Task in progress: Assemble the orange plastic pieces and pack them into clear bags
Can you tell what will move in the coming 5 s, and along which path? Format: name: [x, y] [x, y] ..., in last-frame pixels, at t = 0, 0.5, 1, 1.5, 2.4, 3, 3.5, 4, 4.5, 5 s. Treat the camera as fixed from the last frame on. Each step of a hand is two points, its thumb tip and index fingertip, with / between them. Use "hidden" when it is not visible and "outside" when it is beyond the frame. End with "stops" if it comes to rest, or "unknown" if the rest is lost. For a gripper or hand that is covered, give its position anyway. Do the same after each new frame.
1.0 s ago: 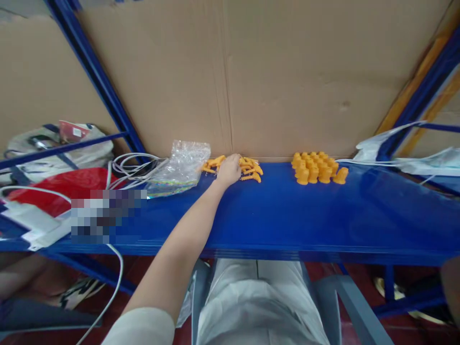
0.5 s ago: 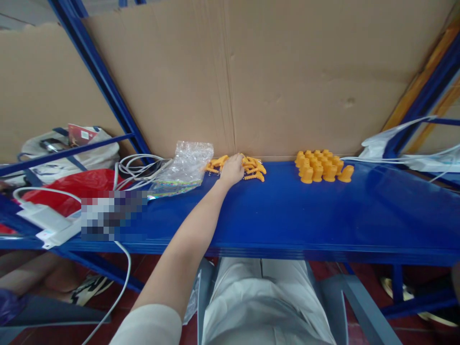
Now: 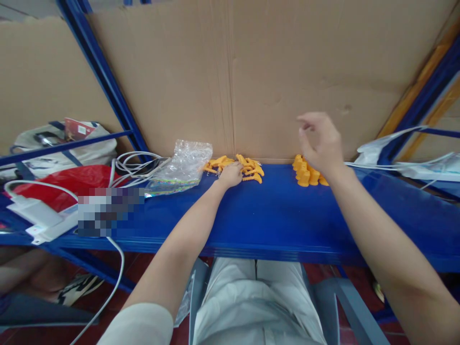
orange plastic corkscrew sleeve: [303, 176] [303, 176] [300, 179] [281, 175] [277, 176] stops
left hand: [239, 171]/[245, 169] [239, 170]/[243, 171] [242, 164]/[244, 166] [238, 153]/[242, 152] [255, 177]/[258, 173] [248, 172]/[246, 172] [243, 171]/[244, 169] [244, 173]/[244, 168] [249, 175]/[245, 168] [250, 174]/[247, 169]
right hand: [294, 140]/[287, 128] [299, 163]/[299, 164] [296, 175]/[296, 171] [277, 180]/[278, 174] [273, 179]/[275, 179] [274, 180]/[274, 179] [274, 180]/[273, 175] [277, 178]/[275, 172] stops

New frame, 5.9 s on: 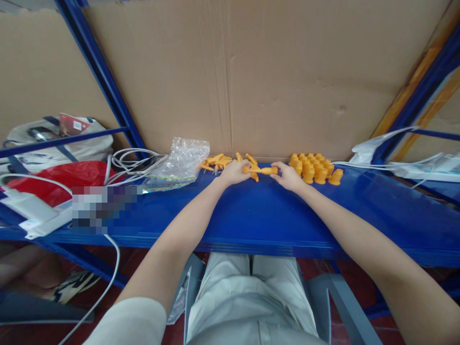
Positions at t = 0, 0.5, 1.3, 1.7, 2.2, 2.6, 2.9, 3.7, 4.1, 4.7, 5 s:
right hand: [272, 175]/[268, 166] [272, 173]/[268, 164] [268, 173]/[267, 164] [268, 174]/[268, 165] [269, 166]/[270, 167] [268, 171]/[268, 165] [269, 173]/[270, 165] [268, 173]/[270, 166] [268, 169]/[270, 169] [267, 169]/[269, 166] [269, 162]/[271, 171]

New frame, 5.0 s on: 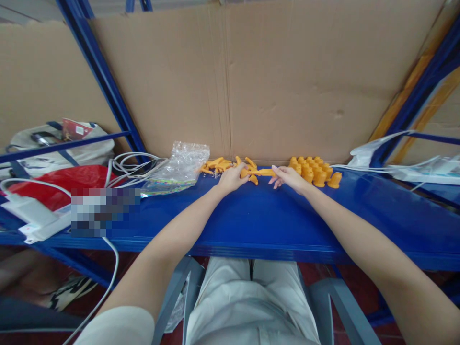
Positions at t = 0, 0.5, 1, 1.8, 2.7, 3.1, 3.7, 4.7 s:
orange plastic corkscrew sleeve: [267, 172] [266, 170] [265, 171] [265, 170] [265, 172] [266, 172] [266, 173] [258, 170]
left hand: [247, 176]/[246, 168] [249, 176]/[246, 168] [249, 174]/[245, 169] [250, 173]/[246, 168] [251, 174]/[247, 168] [252, 174]/[247, 168] [251, 174]/[247, 168] [252, 170]/[252, 159]
right hand: [269, 165]/[270, 174] [268, 172]/[268, 168] [269, 169]/[268, 172] [268, 167]/[268, 172] [266, 168]/[268, 172] [268, 162]/[269, 179] [267, 166]/[267, 174] [260, 173]/[253, 173]

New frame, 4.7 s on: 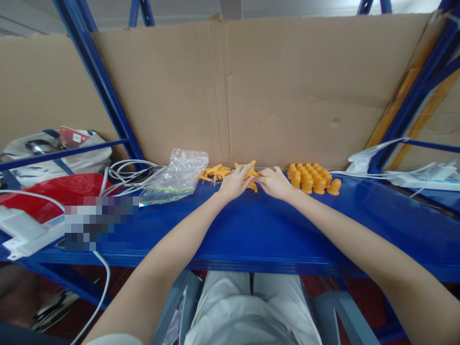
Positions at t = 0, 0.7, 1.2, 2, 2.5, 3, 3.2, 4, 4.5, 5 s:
orange plastic corkscrew sleeve: [257, 178] [281, 168] [285, 168] stops
orange T-handle corkscrew: [249, 172] [286, 153] [290, 153] stops
orange plastic corkscrew sleeve: hidden hidden hidden hidden hidden hidden [299, 159] [278, 188] [276, 186] [276, 185]
left hand: [252, 178]/[251, 166] [249, 180]/[250, 172] [248, 180]/[250, 174] [247, 181]/[251, 175] [247, 181]/[251, 175] [246, 188]/[251, 183] [245, 188]/[248, 187] [248, 186]/[247, 183] [243, 179]/[251, 176] [249, 182]/[248, 181]
right hand: [259, 180]/[253, 180] [283, 163]/[278, 162] [287, 163]/[282, 162] [291, 165]/[288, 166] [291, 166]/[289, 165] unknown

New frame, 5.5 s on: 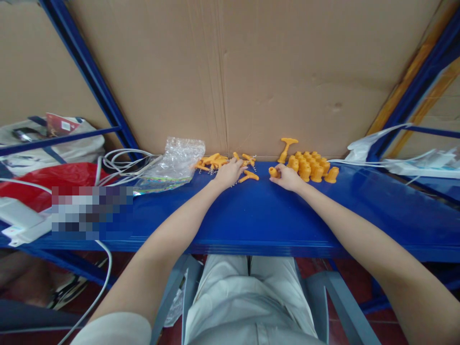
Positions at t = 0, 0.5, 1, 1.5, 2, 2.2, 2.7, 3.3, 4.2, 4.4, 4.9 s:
orange plastic corkscrew sleeve: [275, 172] [275, 171] [275, 172] [276, 171] [274, 172] [275, 173] [272, 169] [268, 168] stops
right hand: [271, 178]/[273, 173] [274, 176]/[274, 171] [275, 177]/[274, 171] [275, 175]/[274, 170] [273, 177]/[272, 171] [273, 177]/[272, 172] [272, 174]/[270, 169] [269, 174]/[265, 163] [266, 171]/[269, 165] [267, 165]/[270, 171] [265, 169]/[268, 166]

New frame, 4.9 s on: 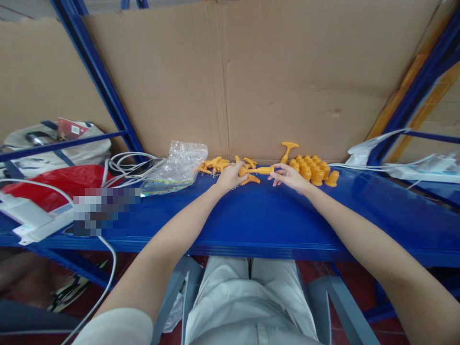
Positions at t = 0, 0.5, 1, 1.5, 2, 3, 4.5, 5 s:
orange plastic corkscrew sleeve: [266, 171] [266, 171] [266, 171] [266, 170] [266, 172] [266, 171] [275, 160] [275, 161]
orange T-handle corkscrew: [243, 171] [243, 171] [244, 172] [244, 172] [245, 172] [244, 172] [279, 145] [279, 145]
right hand: [266, 172]/[269, 169] [267, 171]/[267, 168] [266, 169]/[269, 173] [267, 167]/[268, 172] [268, 164]/[272, 176] [269, 164]/[269, 174] [277, 155]/[270, 154] [277, 155]/[273, 153]

